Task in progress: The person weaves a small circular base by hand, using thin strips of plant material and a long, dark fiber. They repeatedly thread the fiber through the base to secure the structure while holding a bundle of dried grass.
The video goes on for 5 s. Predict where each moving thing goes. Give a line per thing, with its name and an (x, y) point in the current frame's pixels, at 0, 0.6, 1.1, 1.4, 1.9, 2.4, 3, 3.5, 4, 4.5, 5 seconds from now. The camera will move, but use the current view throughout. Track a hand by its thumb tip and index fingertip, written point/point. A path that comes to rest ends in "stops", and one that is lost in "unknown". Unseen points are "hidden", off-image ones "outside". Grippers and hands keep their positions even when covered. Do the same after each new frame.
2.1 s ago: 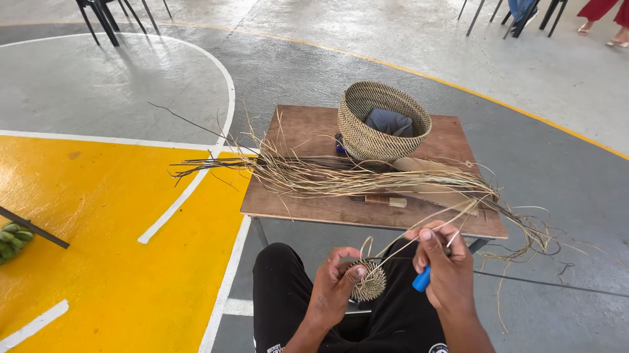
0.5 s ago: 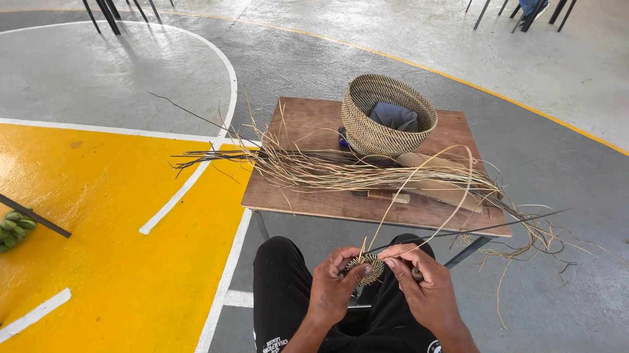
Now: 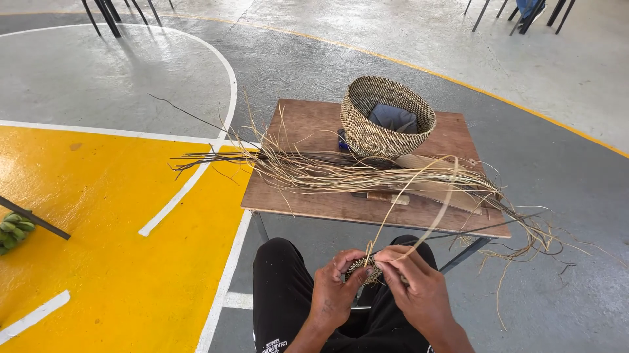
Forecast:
thin tan weaving strip: (447, 157) (418, 305) (422, 259) (369, 202) (375, 251) (304, 240) (369, 308) (382, 244) (405, 250) (420, 212) (375, 231)
long dark fiber: (467, 231) (467, 221) (456, 231) (448, 243) (468, 241) (481, 248) (499, 252) (517, 257) (515, 254) (499, 262) (483, 222)
blue-handled awl: (405, 279) (407, 272) (409, 267) (410, 263) hidden hidden hidden hidden hidden (492, 202) (416, 280)
left hand: (371, 270)/(368, 257) (358, 267)/(358, 258) (360, 276)/(366, 269) (365, 277)/(369, 269) (369, 278)/(372, 267) (371, 279)/(375, 274) (370, 280)/(374, 271) (361, 278)/(365, 268) (361, 274)/(364, 268) (363, 278)/(365, 270) (362, 263)/(362, 255)
right hand: (381, 265)/(380, 257) (385, 261)/(389, 251) (387, 263)/(387, 250) (385, 263)/(384, 259) (380, 242)/(383, 242) (382, 233)/(396, 243) (377, 234)/(396, 242) (378, 254)/(375, 246) (397, 232)/(392, 232) (486, 153)/(475, 153) (391, 257)/(388, 247)

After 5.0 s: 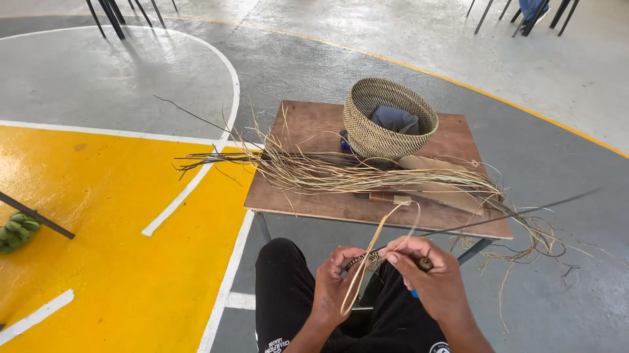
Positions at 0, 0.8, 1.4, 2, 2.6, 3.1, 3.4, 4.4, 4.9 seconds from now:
small round woven base: (366, 261) (361, 264) (371, 272) (372, 270) (372, 261) (372, 267) (373, 270) (367, 274) (366, 273)
thin tan weaving strip: (378, 230) (381, 236) (385, 290) (389, 239) (394, 227) (337, 206) (324, 212) (378, 253) (421, 225)
long dark fiber: (486, 222) (477, 223) (500, 257) (494, 254) (485, 218) (475, 218) (460, 239) (490, 252) (489, 270)
blue-handled awl: (419, 279) hidden hidden hidden hidden hidden (408, 195) (400, 229) (396, 248)
left hand: (365, 262)/(366, 254) (364, 263)/(367, 259) (367, 275)/(371, 269) (367, 270)/(369, 265) (366, 263)/(365, 258) (370, 269)/(373, 263) (369, 271)/(371, 266) (367, 276)/(372, 268) (363, 275)/(367, 267)
right hand: (394, 256)/(392, 246) (375, 270)/(372, 261) (394, 237)/(395, 237) (401, 219)/(399, 218) (414, 193)/(408, 193) (391, 207)/(402, 213) (395, 192)/(407, 195) (385, 247)/(385, 245) (385, 259)/(386, 259)

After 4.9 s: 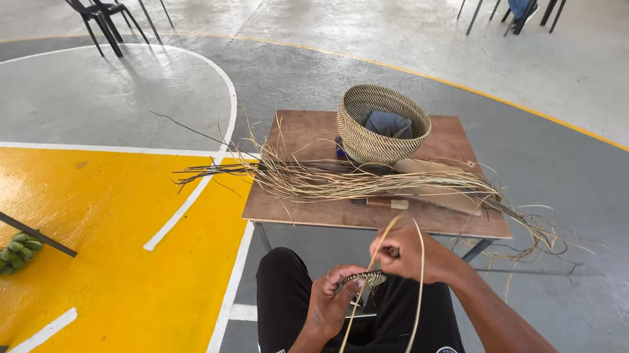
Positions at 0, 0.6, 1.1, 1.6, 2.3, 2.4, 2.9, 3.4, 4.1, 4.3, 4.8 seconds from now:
thin tan weaving strip: (417, 227) (351, 279) (385, 229) (340, 216) (350, 218) (350, 216) (355, 228) (353, 282) (366, 269) (371, 258) (384, 244)
long dark fiber: (486, 271) (501, 261) (408, 244) (476, 217) (476, 219) (471, 221) (469, 223) (474, 251) (416, 259) (401, 261) (477, 230)
blue-handled awl: (393, 252) (394, 253) (424, 249) (407, 271) (402, 273) (398, 278) hidden hidden hidden hidden hidden
left hand: (361, 281)/(366, 272) (356, 275)/(358, 267) (356, 271)/(360, 262) (356, 268)/(359, 259) (356, 271)/(360, 263) (358, 271)/(361, 262) (356, 271)/(361, 262) (354, 279)/(357, 268) (357, 282)/(360, 274) (356, 280)/(360, 273) (359, 286)/(363, 278)
right hand: (383, 264)/(383, 263) (371, 254)/(369, 250) (438, 203)/(427, 193) (379, 263)/(375, 252) (373, 265)/(369, 255) (370, 269)/(370, 258) (363, 272)/(365, 261) (370, 265)/(373, 254) (380, 250)/(384, 252) (389, 226)/(391, 223) (401, 206)/(407, 211)

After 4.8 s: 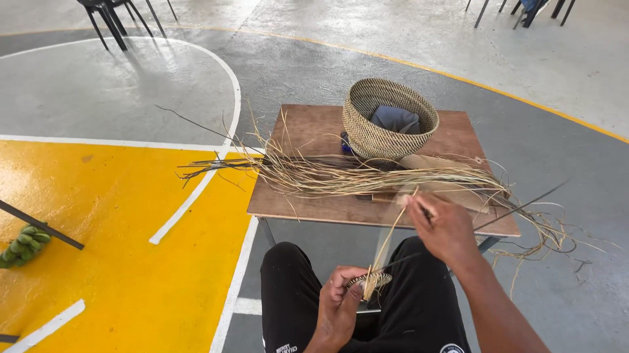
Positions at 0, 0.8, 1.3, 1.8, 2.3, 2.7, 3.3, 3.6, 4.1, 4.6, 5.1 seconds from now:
small round woven base: (370, 281) (367, 276) (370, 279) (363, 277) (364, 279) (355, 275) (362, 273) (363, 276) (354, 273) (349, 282) (360, 279)
thin tan weaving strip: (387, 240) (351, 317) (353, 313) (418, 271) (397, 275) (365, 280) (375, 319) (372, 316) (404, 307) (414, 275) (427, 275)
long dark fiber: (482, 227) (508, 250) (510, 261) (512, 252) (510, 257) (462, 197) (462, 158) (461, 161) (482, 181) (468, 200) (454, 235)
blue-handled awl: hidden hidden hidden hidden (424, 209) (414, 291) (405, 294) (409, 293) (424, 284) (431, 268) hidden
left hand: (362, 282)/(366, 274) (362, 278)/(364, 270) (364, 281)/(365, 275) (361, 279)/(365, 269) (362, 280)/(367, 271) (360, 279)/(360, 268) (364, 286)/(359, 278) (363, 285)/(358, 279) (354, 282)/(349, 276) (353, 280)/(351, 271) (358, 289)/(357, 280)
right hand: (405, 203)/(411, 208) (366, 251)/(374, 250) (384, 221)/(404, 237) (382, 264)/(377, 256) (413, 212)/(415, 204) (397, 246)/(386, 247) (386, 260)/(379, 252) (390, 256)/(383, 248) (409, 244)/(401, 233) (411, 261)/(406, 257) (383, 289)/(365, 282)

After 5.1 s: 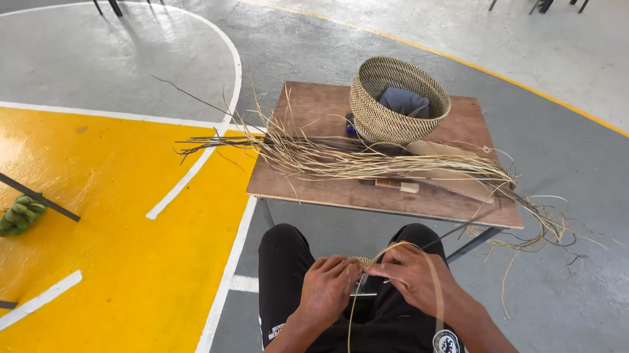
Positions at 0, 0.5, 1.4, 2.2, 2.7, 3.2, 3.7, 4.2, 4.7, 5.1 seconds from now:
small round woven base: (362, 265) (367, 280) (378, 280) (380, 277) (380, 270) (378, 272) (375, 272) (379, 270) (390, 278) (389, 274)
thin tan weaving strip: (430, 265) (356, 221) (361, 215) (423, 212) (384, 203) (376, 194) (383, 224) (395, 234) (373, 235) (389, 252)
long dark fiber: (462, 227) (380, 264) hidden (454, 242) (487, 211) (473, 210) (464, 211) (516, 245) (490, 270) (489, 261)
blue-handled awl: hidden hidden hidden (492, 193) (428, 283) (422, 263) (422, 261) (423, 259) (423, 258) (425, 235)
left hand: (359, 275)/(358, 266) (364, 276)/(365, 273) (373, 280)/(379, 270) (373, 277)/(379, 268) (374, 265)/(369, 254) (373, 263)/(369, 256) (371, 264)/(370, 257) (372, 268)/(369, 264) (381, 276)/(382, 272) (377, 273)/(382, 268)
right hand: (384, 276)/(366, 269) (401, 271)/(389, 254) (398, 247)/(395, 251) (477, 145)/(470, 149) (407, 248)/(408, 232) (394, 252)/(389, 245) (387, 260)/(383, 248) (402, 268)/(399, 255) (394, 261)/(398, 261) (401, 233)/(412, 245)

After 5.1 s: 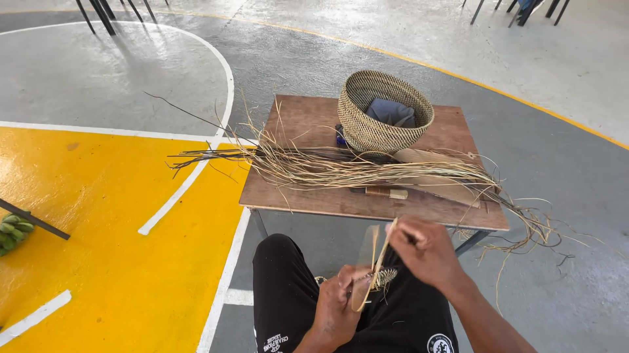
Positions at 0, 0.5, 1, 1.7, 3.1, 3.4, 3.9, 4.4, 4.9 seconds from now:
small round woven base: (379, 278) (372, 276) (373, 279) (376, 276) (377, 270) (377, 272) (373, 263) (367, 271) (366, 265)
thin tan weaving strip: (378, 257) (353, 244) (359, 263) (372, 264) (426, 248) (369, 191) (362, 308) (372, 260) (353, 293)
long dark fiber: (473, 261) (471, 250) (501, 247) (479, 239) (474, 231) (472, 242) (463, 228) (498, 236) (469, 221)
blue-handled awl: (413, 238) (389, 256) (395, 255) (403, 254) hidden (397, 247) (414, 233) (431, 218) hidden
left hand: (368, 279)/(372, 273) (365, 275)/(365, 257) (366, 279)/(370, 267) (367, 278)/(370, 275) (369, 273)/(371, 267) (373, 275)/(370, 269) (368, 266)/(368, 263) (359, 273)/(368, 267) (362, 265)/(364, 258)
right hand: (389, 237)/(401, 249) (371, 257)/(392, 262) (374, 262)/(378, 261) (375, 254)/(373, 250) (389, 215)/(385, 222) (372, 245)/(389, 254) (369, 235)/(389, 242) (405, 212)/(403, 207) (376, 261)/(370, 249)

